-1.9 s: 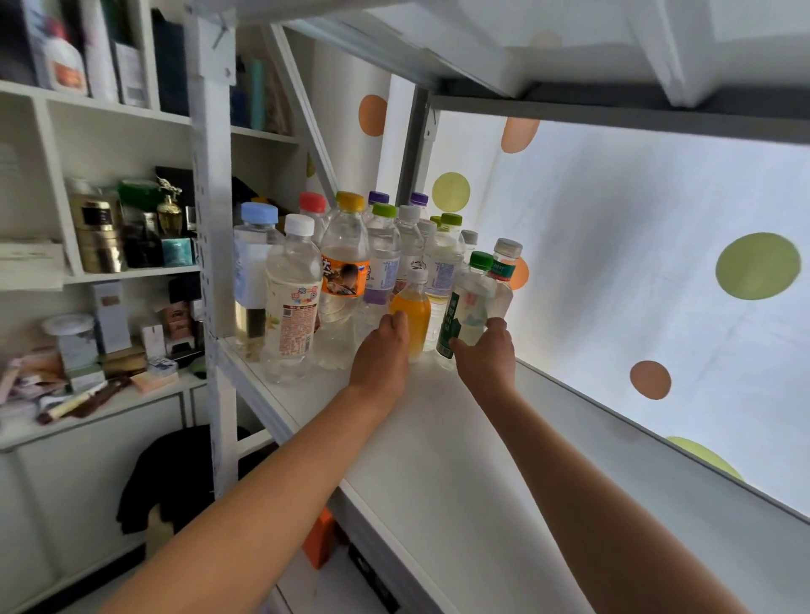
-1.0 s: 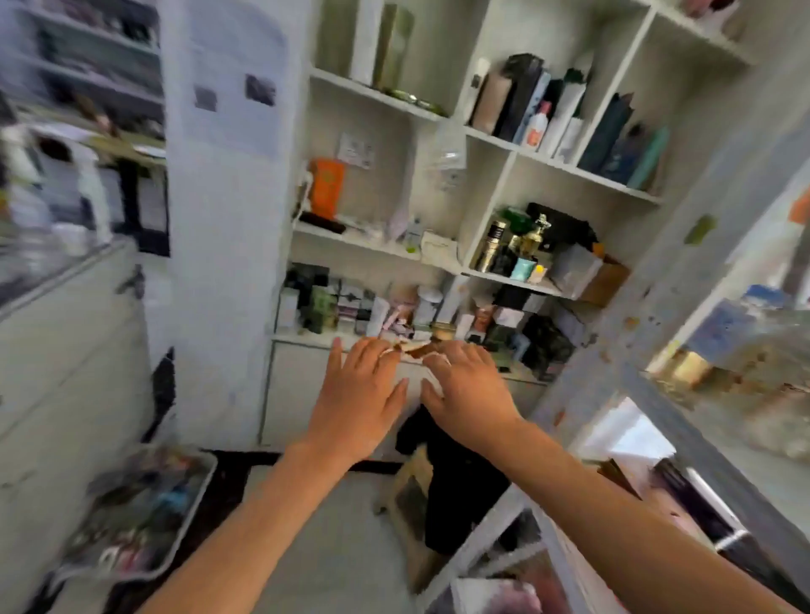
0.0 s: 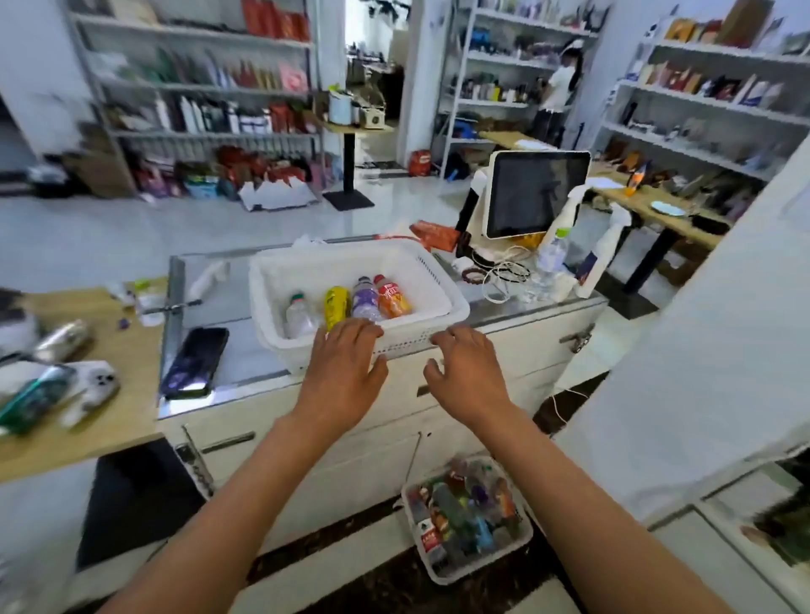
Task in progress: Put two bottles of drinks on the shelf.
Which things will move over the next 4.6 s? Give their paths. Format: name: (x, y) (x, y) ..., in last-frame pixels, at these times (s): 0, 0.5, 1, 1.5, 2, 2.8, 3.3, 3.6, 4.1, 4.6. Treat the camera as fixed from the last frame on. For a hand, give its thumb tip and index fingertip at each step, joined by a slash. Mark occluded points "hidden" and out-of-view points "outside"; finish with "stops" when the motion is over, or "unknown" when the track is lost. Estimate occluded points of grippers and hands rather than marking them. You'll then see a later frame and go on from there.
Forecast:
clear tea bottle with white cap and green neck band: (300, 317) (300, 317) (298, 312) (298, 320) (308, 314) (321, 274) (323, 258) (322, 271) (396, 311) (496, 490)
water bottle with purple cap and label: (366, 300) (366, 300) (366, 300) (362, 301) (363, 300) (374, 244) (380, 262) (381, 265) (435, 322) (568, 593)
left hand: (380, 361)/(376, 339) (354, 297)/(343, 286) (317, 306)/(300, 299) (309, 319)/(297, 316) (323, 308)/(305, 304) (330, 255)/(335, 258) (336, 268)/(303, 244) (324, 272)/(310, 251) (377, 287)/(402, 305) (475, 467)/(510, 503)
right hand: (431, 362)/(434, 343) (405, 304)/(402, 291) (362, 288)/(371, 269) (352, 300)/(363, 304) (349, 296)/(365, 306) (362, 258)/(360, 261) (367, 264)/(372, 265) (348, 267)/(371, 279) (400, 323)/(435, 330) (500, 576)/(550, 591)

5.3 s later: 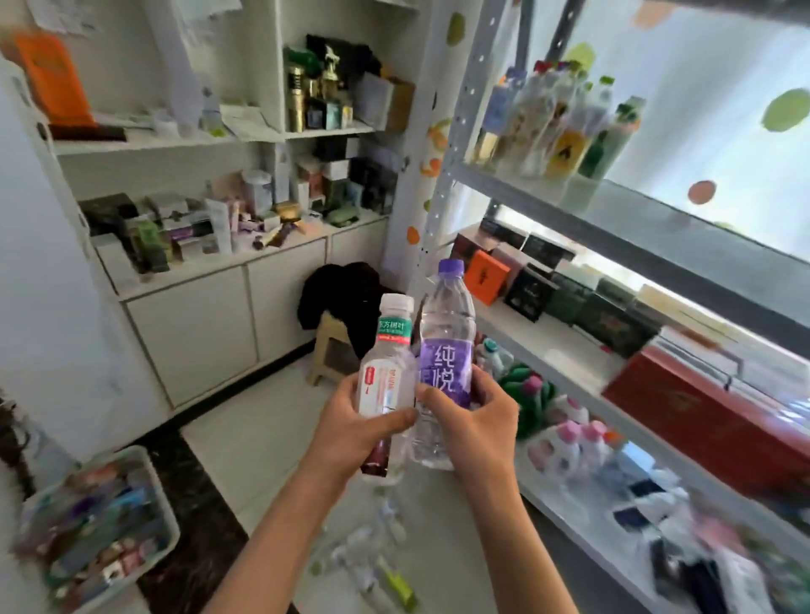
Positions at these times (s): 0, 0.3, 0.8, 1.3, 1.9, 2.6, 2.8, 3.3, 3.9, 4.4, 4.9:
clear tea bottle with white cap and green neck band: (386, 390) (472, 383) (627, 329) (606, 204) (601, 141) (580, 142) (577, 138) (573, 140) (572, 141) (572, 141) hidden
water bottle with purple cap and label: (443, 366) (586, 379) (775, 343) (697, 203) (660, 135) (620, 136) (618, 134) (618, 133) (631, 132) hidden hidden
left hand: (419, 420)/(385, 381) (510, 415)/(473, 373) (653, 353)/(629, 321) (623, 226)/(615, 202) (616, 162)/(602, 139) (590, 161)/(572, 144) (583, 157)/(566, 136) (579, 155)/(564, 148) (570, 175)/(561, 157) (391, 263)/(373, 238) outside
right hand: (421, 390)/(435, 370) (529, 391)/(541, 375) (691, 345)/(696, 331) (649, 219)/(662, 211) (626, 157)/(655, 143) (591, 152)/(615, 143) (590, 148)/(618, 142) (590, 152)/(611, 141) (586, 176)/(589, 171) (410, 250)/(399, 227) (8, 569)/outside

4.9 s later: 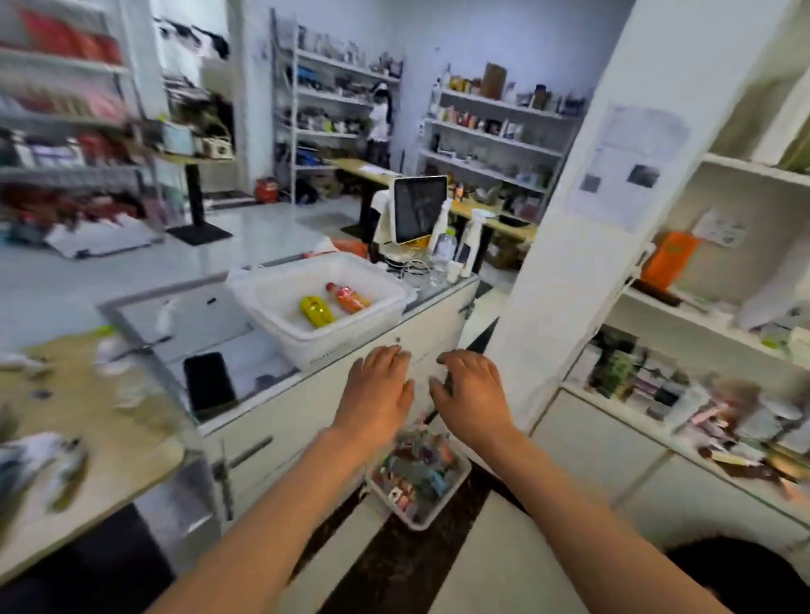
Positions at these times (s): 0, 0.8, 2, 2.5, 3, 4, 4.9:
yellow drink bottle with white cap: (316, 311) (316, 311) (307, 307) (305, 314) (319, 304) (413, 265) (768, 482)
iced tea bottle with red cap and red-orange label: (348, 299) (348, 299) (344, 291) (344, 294) (345, 292) (444, 271) outside
left hand: (413, 381)/(404, 363) (348, 299)/(337, 286) (324, 315)/(310, 315) (318, 317)/(300, 318) (335, 310)/(315, 307) (422, 283)/(411, 263) (754, 519)/(770, 456)
right hand: (433, 381)/(441, 364) (373, 311)/(373, 299) (346, 299)/(350, 290) (347, 306)/(348, 296) (348, 302)/(352, 296) (428, 283)/(449, 279) (793, 527)/outside

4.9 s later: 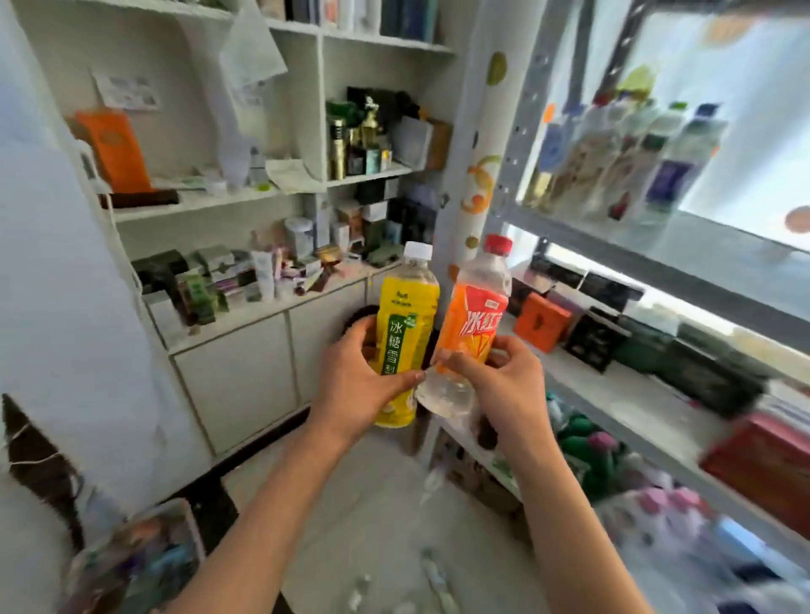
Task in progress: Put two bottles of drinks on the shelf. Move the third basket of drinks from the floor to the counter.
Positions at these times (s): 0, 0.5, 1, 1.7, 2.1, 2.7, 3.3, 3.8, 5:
yellow drink bottle with white cap: (404, 338) (595, 269) (717, 189) (659, 176) (643, 180) stops
iced tea bottle with red cap and red-orange label: (467, 329) (650, 274) (742, 195) (707, 190) (675, 198) (649, 188) (644, 184) stops
left hand: (425, 377)/(388, 316) (612, 308)/(584, 251) (737, 217)/(707, 172) (675, 196)/(653, 175) (655, 195)/(639, 178) (641, 202)/(629, 192) (639, 208)/(633, 214) (614, 275)/(637, 244) (537, 521)/(517, 475)
right hand: (441, 359)/(468, 343) (630, 286)/(665, 279) (754, 214)/(784, 202) (719, 205)/(753, 197) (683, 207)/(716, 201) (660, 205)/(678, 198) (651, 216)/(678, 201) (663, 266)/(665, 253) (569, 485)/(550, 441)

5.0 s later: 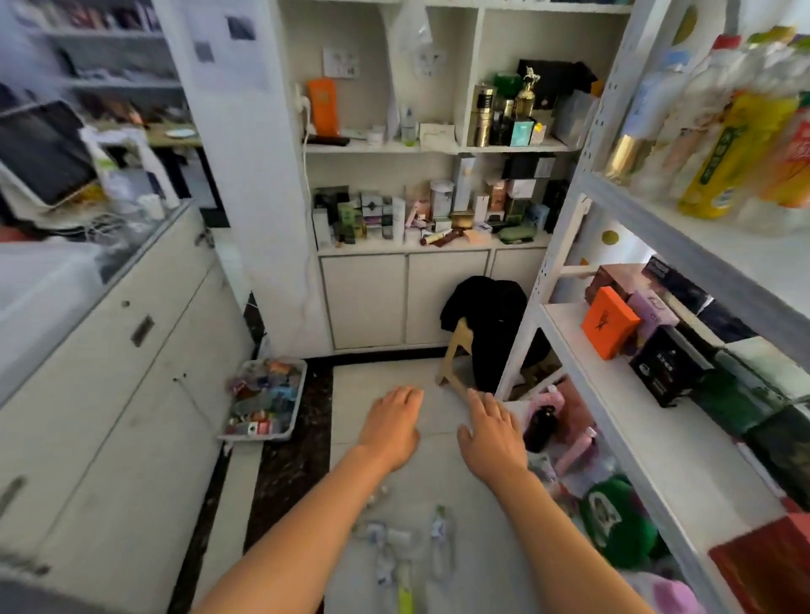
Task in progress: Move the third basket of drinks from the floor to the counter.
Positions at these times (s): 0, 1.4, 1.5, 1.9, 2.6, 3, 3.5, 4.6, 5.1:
white perforated basket of drinks: (265, 399) (265, 399) (265, 399) (265, 399) (265, 399) (265, 399) (262, 400) (262, 400) (254, 344)
left hand: (409, 423)/(419, 387) (229, 358)/(208, 354) (233, 342)/(213, 340) (245, 322)/(225, 325) (250, 376)/(242, 386) (259, 405)/(248, 420) (256, 419)/(246, 432) (248, 425)/(234, 435) (228, 369)/(213, 387)
right hand: (462, 421)/(474, 386) (246, 332)/(240, 318) (253, 324)/(245, 313) (258, 305)/(248, 303) (265, 338)/(258, 333) (270, 364)/(269, 362) (264, 373)/(266, 365) (263, 370)/(268, 367) (241, 311)/(245, 311)

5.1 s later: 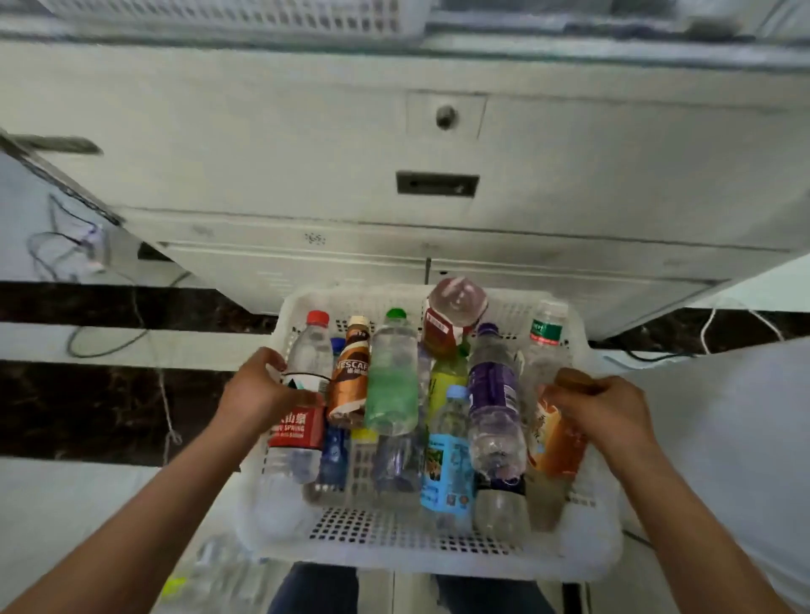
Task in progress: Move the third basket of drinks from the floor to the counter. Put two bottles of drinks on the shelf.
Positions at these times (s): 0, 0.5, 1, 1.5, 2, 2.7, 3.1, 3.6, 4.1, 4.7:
water bottle with red cap and red-white label: (301, 399) (301, 399) (301, 399) (301, 399) (301, 399) (301, 399) outside outside outside outside
clear bottle with green cap and light green label: (392, 373) (392, 373) (392, 373) (392, 373) (392, 373) (392, 373) outside outside hidden hidden

